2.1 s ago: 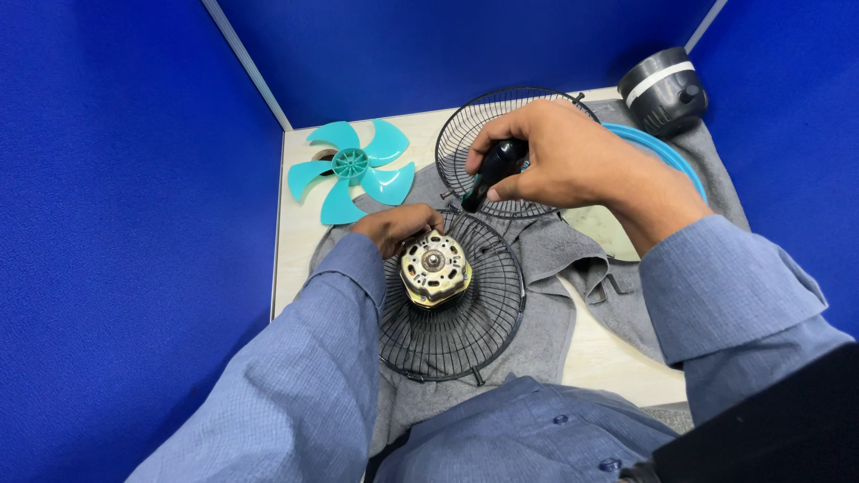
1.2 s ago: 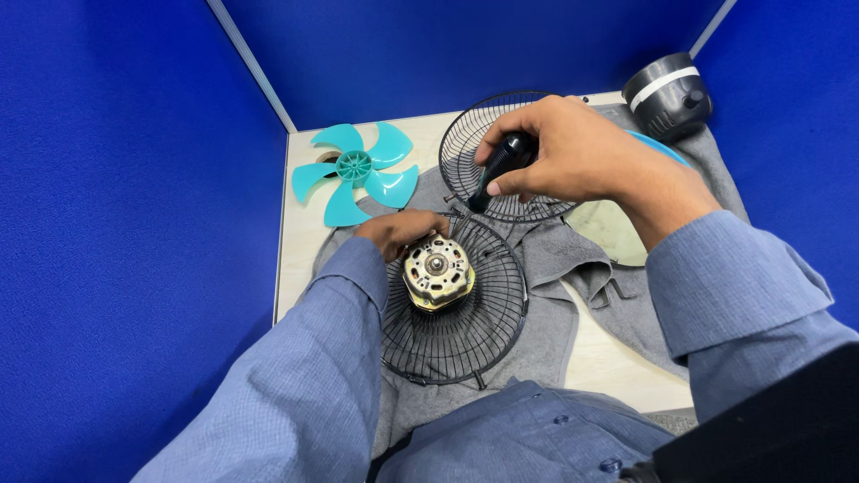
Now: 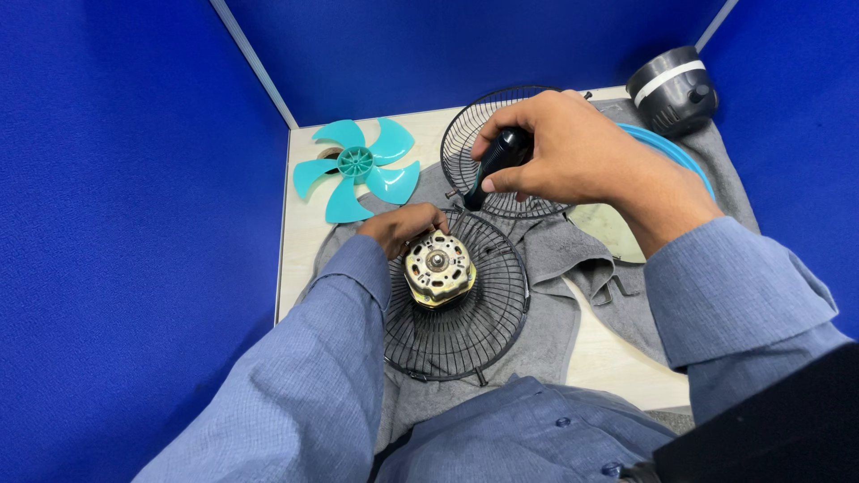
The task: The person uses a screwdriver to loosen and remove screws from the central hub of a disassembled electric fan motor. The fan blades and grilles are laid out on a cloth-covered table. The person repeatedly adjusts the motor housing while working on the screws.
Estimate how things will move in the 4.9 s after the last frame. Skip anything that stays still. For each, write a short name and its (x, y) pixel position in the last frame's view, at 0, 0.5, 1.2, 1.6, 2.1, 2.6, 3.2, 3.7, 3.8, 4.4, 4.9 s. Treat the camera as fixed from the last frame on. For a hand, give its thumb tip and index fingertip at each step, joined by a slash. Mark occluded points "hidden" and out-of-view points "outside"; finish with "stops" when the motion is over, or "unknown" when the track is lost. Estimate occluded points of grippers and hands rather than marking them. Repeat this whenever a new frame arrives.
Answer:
black-handled screwdriver: (491, 170) (492, 167) (494, 170) (495, 170) (473, 172) (451, 172) (461, 191) (457, 188) (458, 188) (460, 185) (453, 189)
right hand: (489, 189)/(481, 153) (489, 190)/(480, 151) (492, 194)/(485, 156) (494, 192)/(484, 154) (471, 194)/(459, 162) (441, 189)/(473, 162) (444, 179)/(493, 163) (447, 176)/(473, 150) (436, 175)/(491, 168) (439, 178)/(479, 161) (434, 176)/(486, 167)

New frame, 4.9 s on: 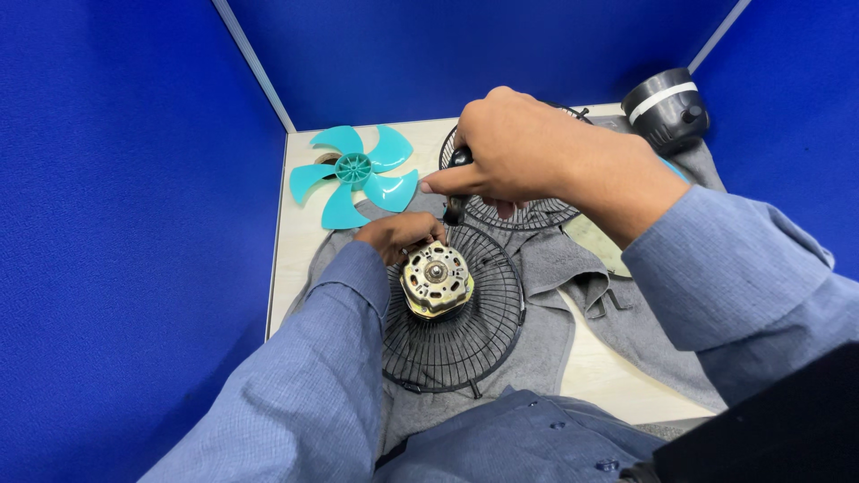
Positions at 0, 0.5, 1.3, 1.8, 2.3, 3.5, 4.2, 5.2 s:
black-handled screwdriver: (456, 200) (456, 193) (464, 179) (459, 182) (459, 187) (464, 185) (457, 190) (458, 181)
right hand: (437, 187)/(489, 180) (433, 179)/(472, 162) (472, 172)/(455, 134) (462, 181)/(441, 143) (454, 187)/(439, 148) (464, 192)/(454, 160) (472, 203)/(450, 169) (460, 181)/(442, 148)

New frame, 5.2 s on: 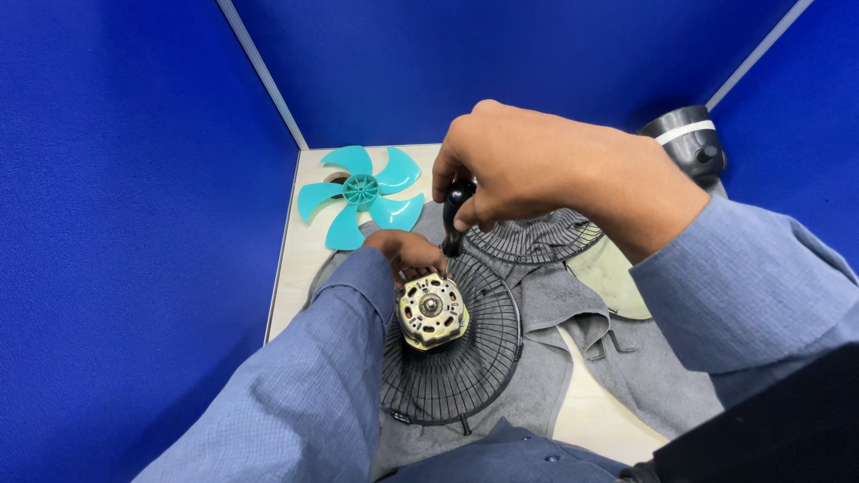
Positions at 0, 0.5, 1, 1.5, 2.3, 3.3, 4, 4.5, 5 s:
black-handled screwdriver: (454, 221) (457, 224) (449, 215) (454, 223) (459, 236) (455, 220) (464, 222) (461, 231) (473, 230)
right hand: (455, 222)/(440, 188) (466, 228)/(444, 192) (456, 215)/(425, 183) (439, 217)/(426, 188) (458, 228)/(468, 203) (458, 223)/(437, 182) (488, 226)/(455, 198) (451, 250)/(478, 222) (476, 247)/(482, 224)

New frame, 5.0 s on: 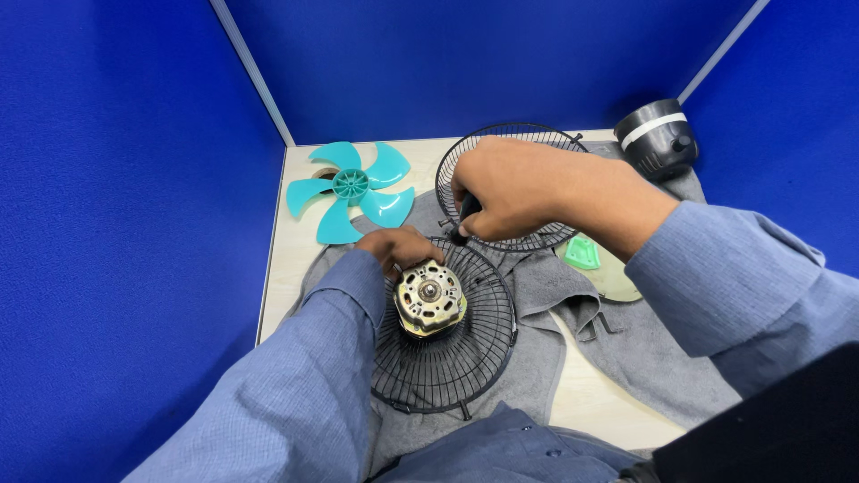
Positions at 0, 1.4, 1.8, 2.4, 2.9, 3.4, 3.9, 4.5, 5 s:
left hand: (442, 260)/(432, 271) (436, 260)/(432, 267) (439, 266)/(432, 270) (439, 262)/(430, 268) (439, 261)/(433, 267) (441, 260)/(433, 268) (438, 258)/(433, 268) (425, 253)/(435, 268) (432, 258)/(439, 273)
right hand: (469, 232)/(474, 210) (490, 221)/(478, 199) (487, 225)/(470, 203) (479, 222)/(456, 205) (474, 221)/(452, 209) (483, 223)/(454, 216) (479, 225)/(451, 210) (479, 223)/(462, 196) (482, 222)/(464, 197)

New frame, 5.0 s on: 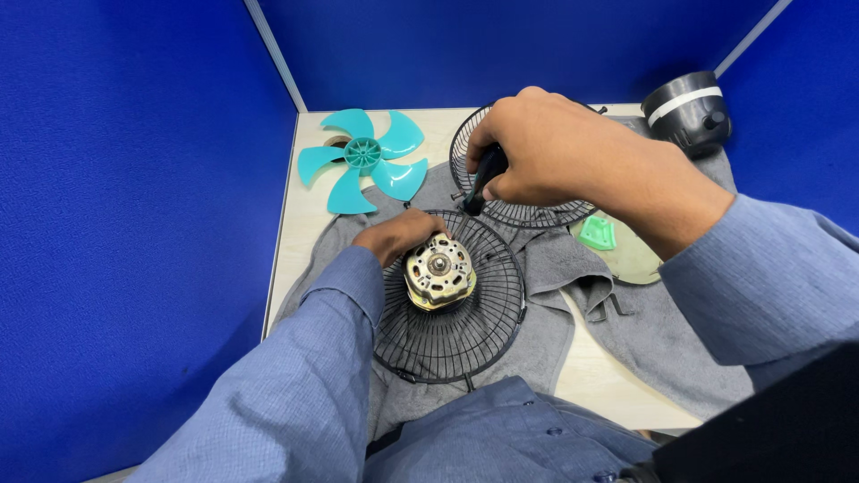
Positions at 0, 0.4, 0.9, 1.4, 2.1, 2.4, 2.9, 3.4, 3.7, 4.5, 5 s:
black-handled screwdriver: (485, 178) (485, 180) (488, 184) (484, 194) (470, 194) (467, 199) (468, 199) (475, 204) (473, 197) (481, 208) (563, 194)
left hand: (441, 230)/(447, 246) (446, 232)/(449, 248) (443, 241)/(456, 248) (446, 237)/(457, 249) (442, 239)/(455, 251) (444, 237)/(456, 247) (442, 238)/(455, 250) (442, 237)/(454, 247) (444, 230)/(454, 244) (446, 234)/(455, 245) (464, 296)/(444, 230)
right hand: (495, 193)/(478, 166) (494, 197)/(480, 169) (496, 198)/(480, 168) (506, 205)/(467, 184) (488, 201)/(465, 187) (484, 206)/(465, 192) (482, 205)/(470, 191) (479, 212)/(488, 205) (490, 201)/(474, 194) (484, 211)/(501, 219) (552, 191)/(551, 187)

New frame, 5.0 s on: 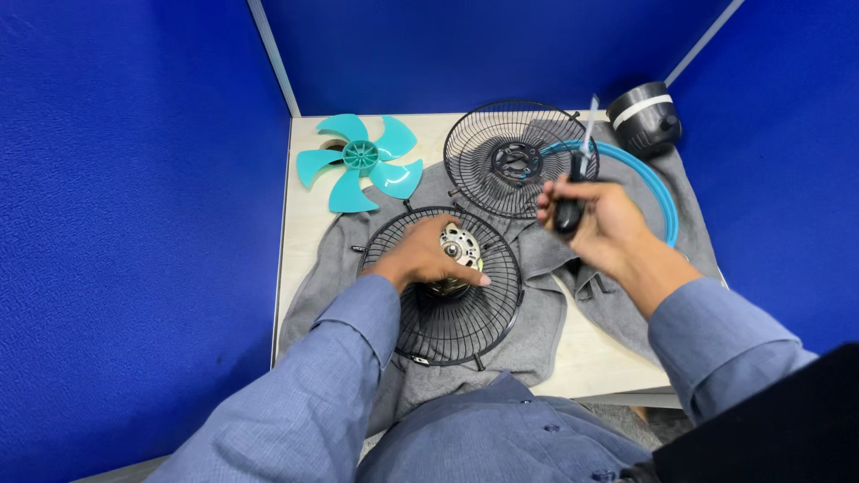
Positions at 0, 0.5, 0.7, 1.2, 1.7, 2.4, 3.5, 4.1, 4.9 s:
black-handled screwdriver: (574, 188) (571, 253) (587, 268) (589, 273) (624, 277) (524, 213) (475, 208) (486, 215) (482, 220)
small metal bracket: hidden hidden hidden hidden (615, 288) (496, 238) (463, 249) (460, 243) (456, 244)
left hand: (481, 286)/(456, 225) (478, 274)/(458, 222) (481, 268)/(460, 217) (487, 278)/(434, 220) (474, 272)/(431, 229) (441, 261)/(439, 220) (448, 264)/(445, 243) (455, 278)/(430, 252) (445, 277)/(436, 251)
right hand: (564, 186)/(563, 182) (546, 253)/(556, 251) (557, 273)/(563, 268) (577, 294)/(576, 288) (611, 291)/(619, 289) (503, 235)/(501, 227) (467, 235)/(470, 226) (475, 236)/(477, 229) (477, 243)/(477, 229)

